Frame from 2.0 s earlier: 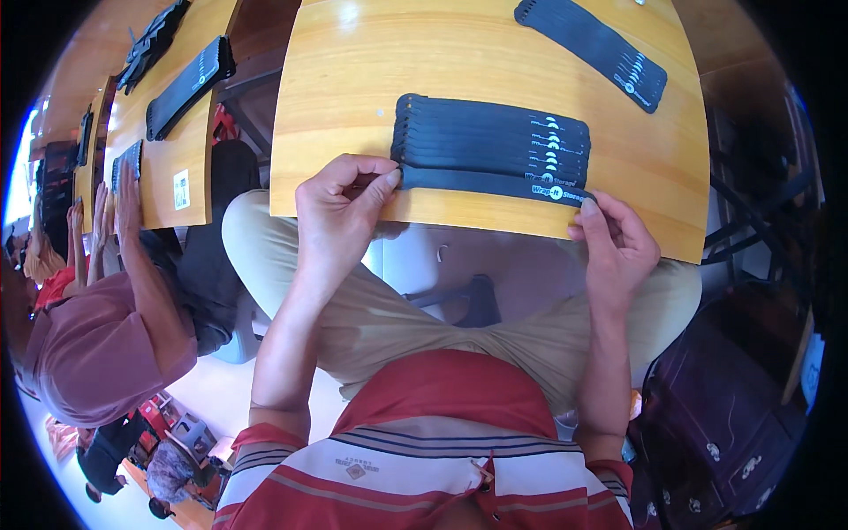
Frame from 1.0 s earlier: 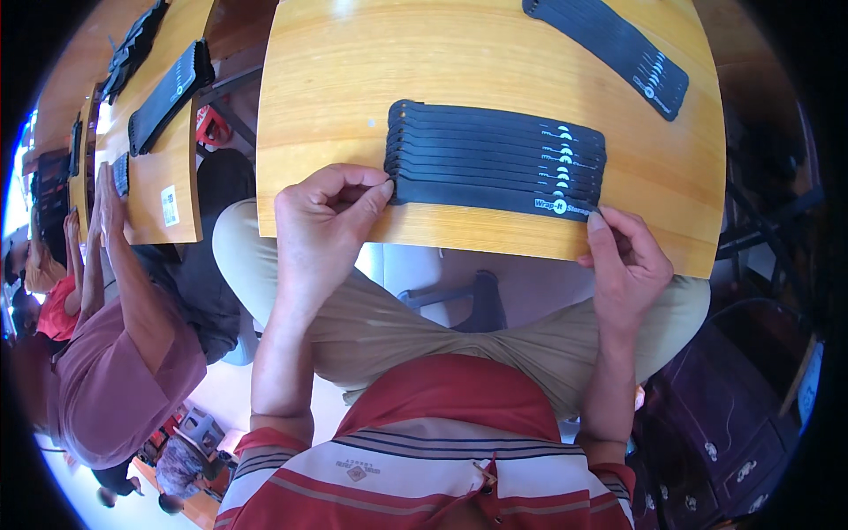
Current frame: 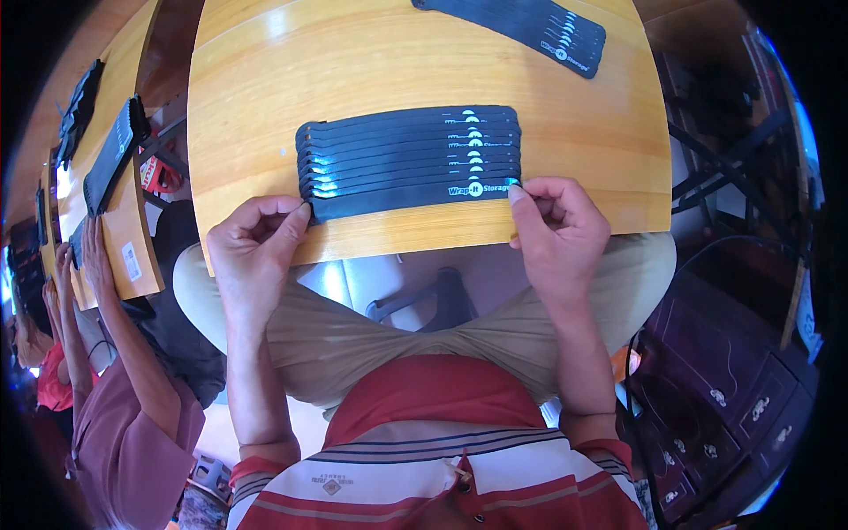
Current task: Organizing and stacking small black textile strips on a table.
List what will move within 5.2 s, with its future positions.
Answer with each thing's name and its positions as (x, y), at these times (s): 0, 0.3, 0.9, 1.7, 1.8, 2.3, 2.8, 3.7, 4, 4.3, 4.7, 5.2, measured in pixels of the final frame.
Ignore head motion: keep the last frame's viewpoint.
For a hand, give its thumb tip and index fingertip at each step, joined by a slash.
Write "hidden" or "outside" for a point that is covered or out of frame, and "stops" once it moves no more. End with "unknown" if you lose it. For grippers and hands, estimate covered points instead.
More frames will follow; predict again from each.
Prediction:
right hand: (515, 192)/(519, 192) (516, 192)/(521, 194) (515, 191)/(532, 202) (516, 191)/(533, 208) (515, 192)/(534, 207) (516, 190)/(537, 208) (520, 188)/(540, 207) (518, 185)/(535, 204) (516, 185)/(536, 201) (514, 184)/(528, 190) (425, 239)/(432, 188) (459, 237)/(487, 177)

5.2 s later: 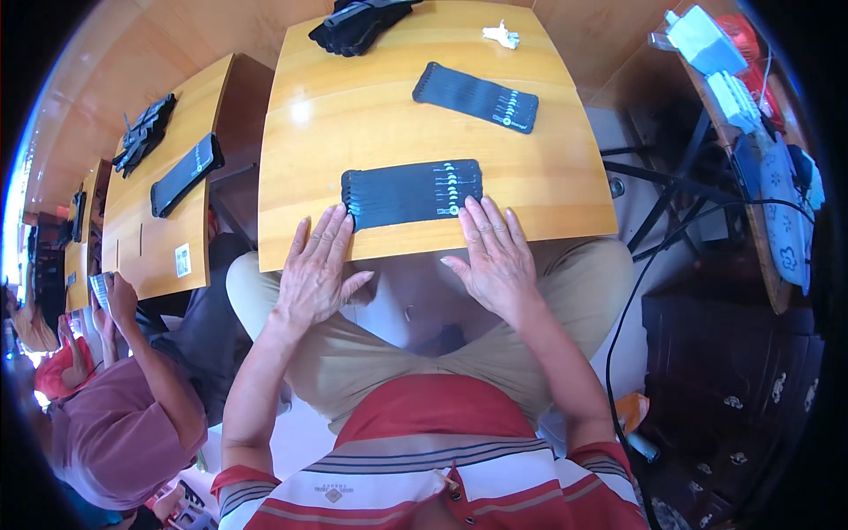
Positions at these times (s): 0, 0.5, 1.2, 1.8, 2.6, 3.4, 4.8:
sheet of overlapping black straps: (412, 192) (409, 192) (407, 191) (407, 191) (198, 210) (386, 219) (521, 95)
left hand: (369, 273)/(346, 216) (359, 213)/(339, 185) (365, 202)/(350, 184) (370, 200)/(357, 186) (355, 182)/(353, 169) (411, 239)/(364, 188) (454, 97)/(447, 90)
right hand: (448, 258)/(465, 211) (462, 184)/(484, 160) (468, 162)/(481, 171) (468, 155)/(483, 163) (180, 133)/(219, 119) (407, 156)/(409, 150) (574, 112)/(567, 112)

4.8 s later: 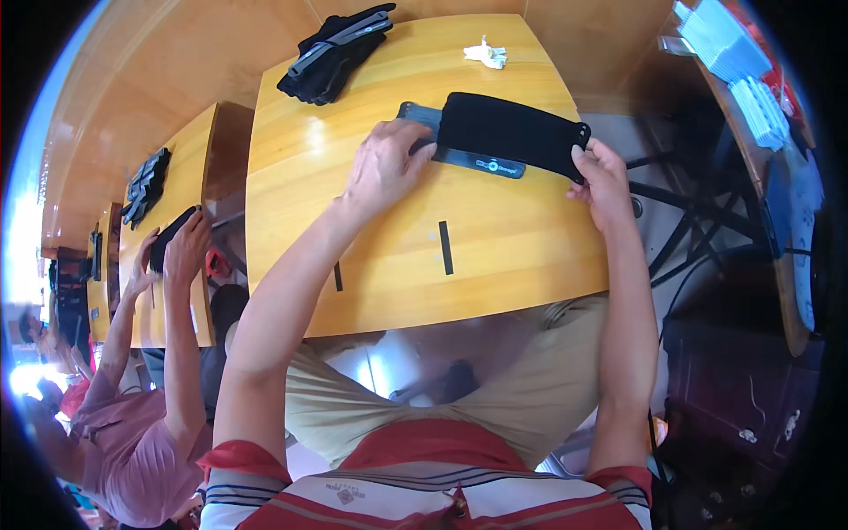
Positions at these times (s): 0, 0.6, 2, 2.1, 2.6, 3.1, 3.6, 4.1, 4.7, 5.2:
sheet of overlapping black straps: (510, 131) (498, 144) (507, 136) (520, 120) (439, 168) (437, 342) (430, 371) (421, 384) (402, 407) (401, 411)
left hand: (431, 146)/(424, 136) (419, 158)/(417, 147) (421, 156)/(419, 140) (421, 156)/(419, 141) (357, 100)/(392, 99) (419, 270)/(433, 246) unknown
right hand: (573, 145)/(566, 145) (557, 152)/(553, 152) (569, 147)/(570, 136) (583, 142)/(583, 133) (513, 240)/(508, 237) (439, 263)/(439, 221) (426, 274)/(427, 277) (414, 309)/(412, 302) (400, 348)/(396, 336) (419, 329)/(422, 334)

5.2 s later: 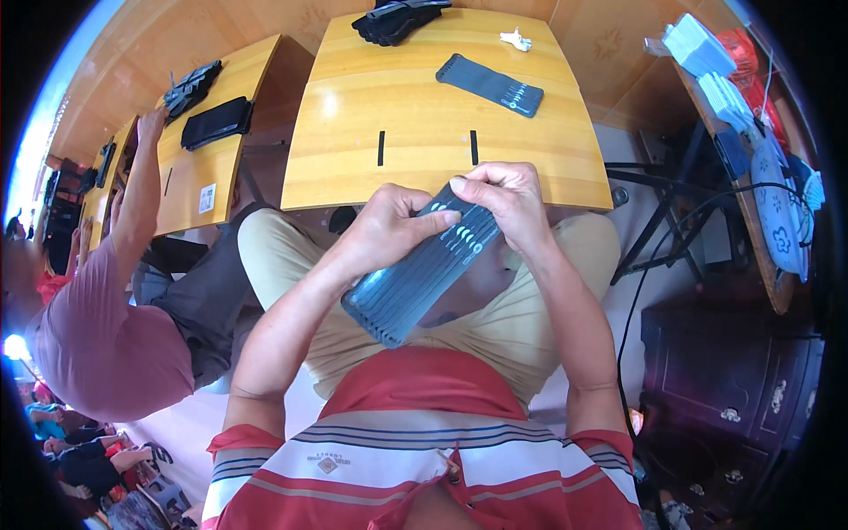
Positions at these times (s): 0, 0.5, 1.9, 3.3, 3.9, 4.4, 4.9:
sheet of overlapping black straps: (424, 268) (442, 204) (440, 178) (432, 166) (433, 173) (447, 166) (480, 125)
left hand: (454, 219)/(445, 233) (394, 207)/(387, 217) (367, 169)/(368, 171) (349, 149)/(367, 159) (356, 156)/(371, 170) (367, 140)/(380, 161) (449, 85)/(436, 85)
right hand: (459, 179)/(458, 188) (508, 150)/(501, 159) (532, 146)/(520, 154) (525, 152)/(494, 160) (506, 164)/(493, 179) (516, 169)/(500, 171) (530, 142)/(537, 134)

